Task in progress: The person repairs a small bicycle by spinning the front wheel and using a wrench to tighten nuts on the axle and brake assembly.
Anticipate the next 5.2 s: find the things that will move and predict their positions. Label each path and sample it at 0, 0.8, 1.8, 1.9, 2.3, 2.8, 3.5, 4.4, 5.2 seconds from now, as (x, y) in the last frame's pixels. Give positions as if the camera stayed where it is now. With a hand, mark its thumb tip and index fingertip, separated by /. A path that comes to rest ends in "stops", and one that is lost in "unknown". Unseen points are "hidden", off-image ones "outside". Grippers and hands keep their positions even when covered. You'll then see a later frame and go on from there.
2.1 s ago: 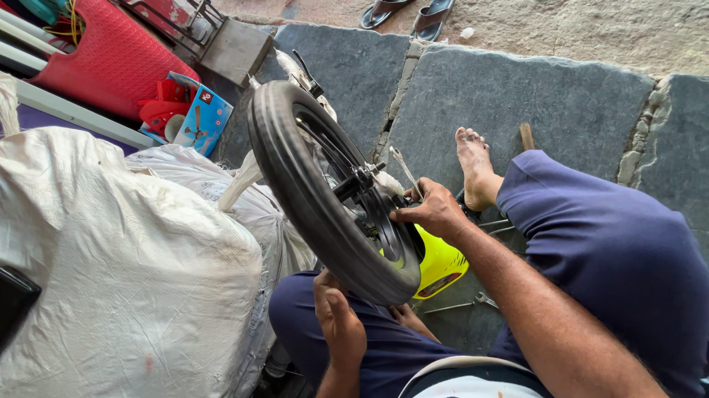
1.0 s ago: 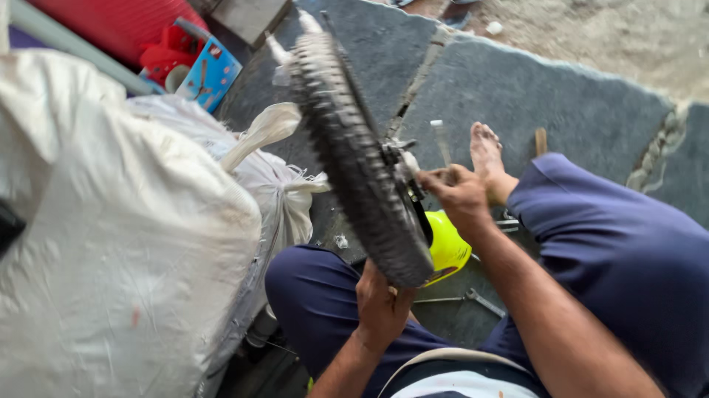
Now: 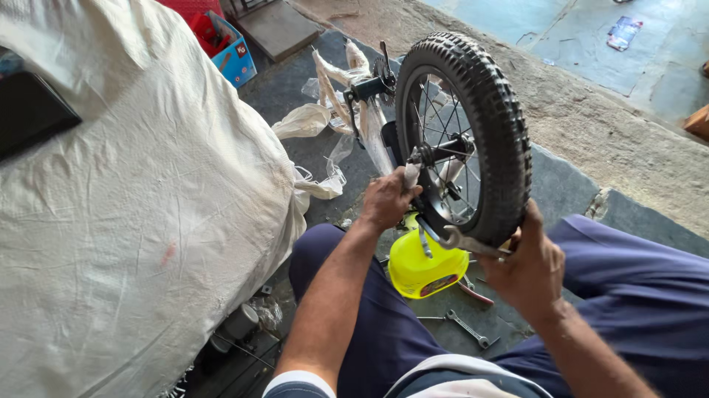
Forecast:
small bicycle with black front wheel: (432, 155) (454, 159) (455, 165) (456, 166) (459, 165) (461, 161) (463, 158) (459, 155) (418, 137)
silver open-end wrench: (474, 244) (555, 237) (457, 199) (457, 200) (466, 199) (483, 176) (468, 187) (466, 180) (546, 110)
left hand: (421, 187)/(410, 179) (456, 211)/(442, 173) (457, 206)/(447, 176) (456, 206)/(446, 176) (461, 206)/(444, 178) (463, 202)/(445, 176) (460, 200)/(444, 173) (459, 201)/(446, 177) (421, 167)/(410, 154)
right hand: (472, 242)/(523, 197) (547, 236)/(586, 222) (455, 205)/(453, 205) (468, 195)/(453, 215) (471, 203)/(473, 225) (493, 179)/(515, 167) (480, 208)/(496, 216) (475, 198)/(485, 204) (515, 125)/(561, 71)

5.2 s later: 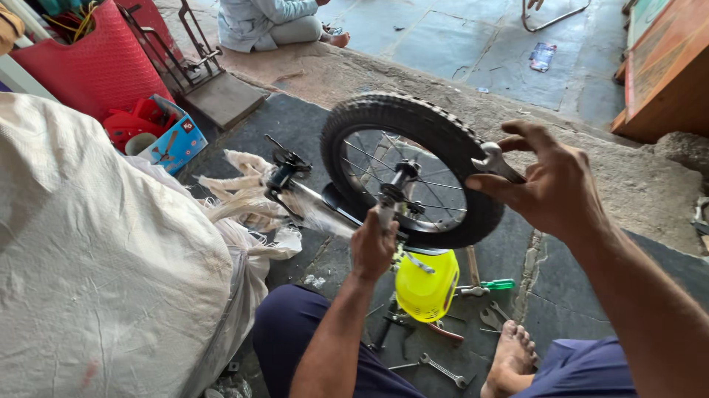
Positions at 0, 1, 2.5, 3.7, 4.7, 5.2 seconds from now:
small bicycle with black front wheel: (388, 193) (299, 222) (337, 229) (346, 227) (382, 233) (364, 222)
silver open-end wrench: (501, 168) (366, 226) hidden (392, 257) hidden hidden
left hand: (395, 223)/(383, 211) (279, 241)/(256, 221) (324, 253)/(331, 251) (286, 294)/(309, 293) (329, 242)/(355, 258) (299, 294)/(332, 232)
right hand: (472, 187)/(508, 129) (356, 246)/(358, 227) (375, 225)/(366, 244) (371, 274)/(379, 249) (402, 243)/(391, 243) (404, 250)/(394, 248)

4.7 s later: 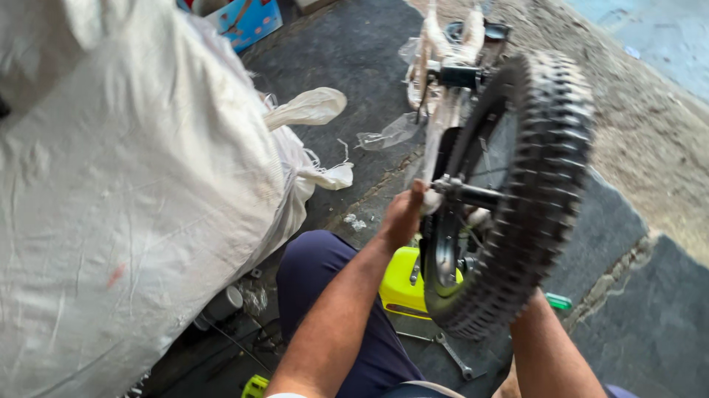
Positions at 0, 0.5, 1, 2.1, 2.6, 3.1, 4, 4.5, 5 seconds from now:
small bicycle with black front wheel: (476, 188) (477, 179) (485, 185) (519, 166) (519, 166) (519, 166) (493, 216) (457, 208) (461, 195)
silver open-end wrench: hidden hidden (510, 237) (496, 294) hidden hidden (507, 320) stops
round metal spoke key: (505, 267) (505, 267) (505, 267) (505, 267) hidden hidden (556, 290) hidden hidden
left hand: (418, 183)/(434, 204) (431, 282)/(470, 201) (463, 340)/(441, 265) (342, 278)/(325, 258) (362, 239)/(347, 221) unknown
right hand: (502, 211)/(486, 205) (500, 218)/(486, 211) (501, 229)/(489, 231) (496, 299)/(497, 291) (494, 293)/(501, 292) (524, 265)/(534, 267) (554, 272)/(539, 272) (470, 257)/(484, 218) (461, 254)/(468, 218)

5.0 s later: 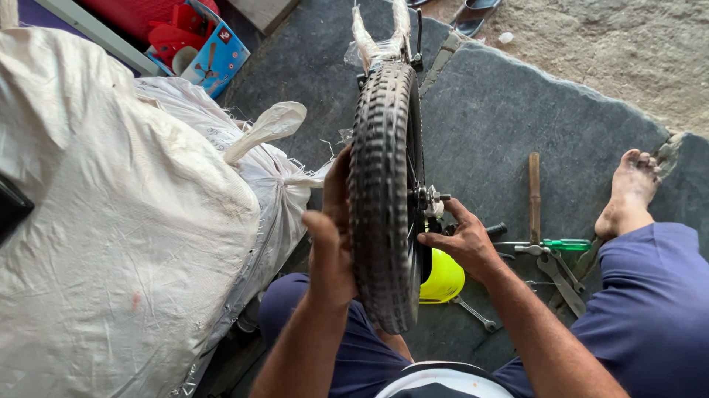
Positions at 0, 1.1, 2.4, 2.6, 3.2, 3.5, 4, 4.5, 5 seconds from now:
round metal spoke key: hidden hidden hidden hidden (459, 247) (449, 250) (446, 254) (433, 245) (412, 256)
left hand: (303, 226)/(356, 159) (350, 335)/(356, 236) (407, 321)/(388, 287) (422, 327)/(406, 300) (396, 232)/(412, 222) (382, 242)/(402, 226) (387, 253)/(396, 257) (389, 259)/(395, 258) (383, 256)/(394, 257)
right hand: (418, 239)/(428, 201) (419, 234)/(430, 201) (415, 234)/(426, 200) (420, 236)/(434, 200) (458, 250)/(453, 240) (453, 244)/(441, 234) (446, 252)/(430, 244) (438, 247)/(430, 234) (415, 261)/(414, 247)

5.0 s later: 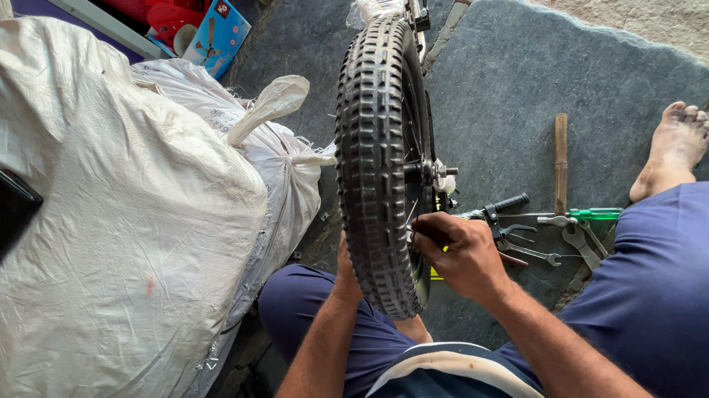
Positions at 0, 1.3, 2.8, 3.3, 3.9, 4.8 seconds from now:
round metal spoke key: (411, 232) (408, 250) (427, 223) (407, 230) (406, 238) (394, 240)
left hand: (383, 234)/(395, 234) (386, 247)/(406, 234) (389, 225)/(399, 214) (403, 222)/(406, 211) (397, 217)/(405, 213) (384, 238)/(396, 220)
right hand: (414, 237)/(414, 224) (427, 292)/(424, 245) (433, 231)/(433, 213) (411, 241)/(413, 223) (412, 249)/(413, 234) (415, 286)/(417, 250)

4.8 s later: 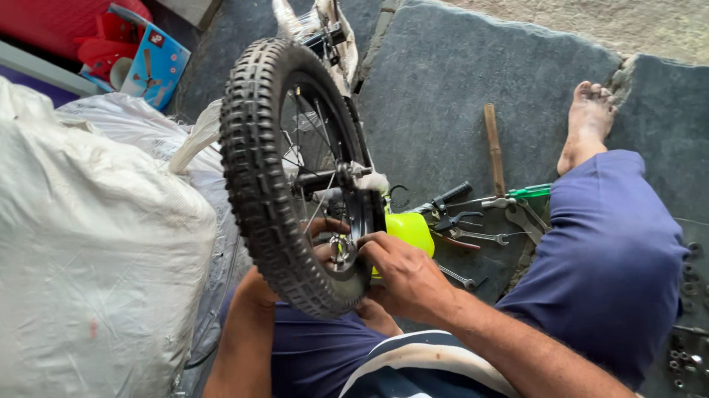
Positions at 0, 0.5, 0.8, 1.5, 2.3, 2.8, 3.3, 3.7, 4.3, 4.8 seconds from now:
small bicycle with black front wheel: (314, 177) (311, 175) (312, 180) (327, 180) (336, 190) (333, 187) (287, 198) (319, 182) (320, 183) (325, 181)
round metal spoke key: (340, 250) (337, 248) (339, 249) hidden hidden (360, 248) (359, 228) (407, 183) (399, 183) (397, 184)
left hand: (329, 249)/(341, 230) (325, 247)/(341, 228) (350, 245)/(341, 233) (338, 252)/(350, 240) (337, 261)/(349, 245) (356, 240)/(352, 234) (222, 237)/(269, 185) (288, 269)/(323, 253) (200, 208)/(236, 167) (256, 268)/(297, 249)
right hand: (367, 292)/(363, 256) (365, 298)/(361, 258) (365, 295)/(363, 261) (379, 263)/(370, 249) (386, 298)/(367, 261) (369, 267)/(357, 241) (365, 237)/(364, 221) (385, 218)/(400, 183) (371, 223)/(394, 183) (370, 223)/(393, 184)

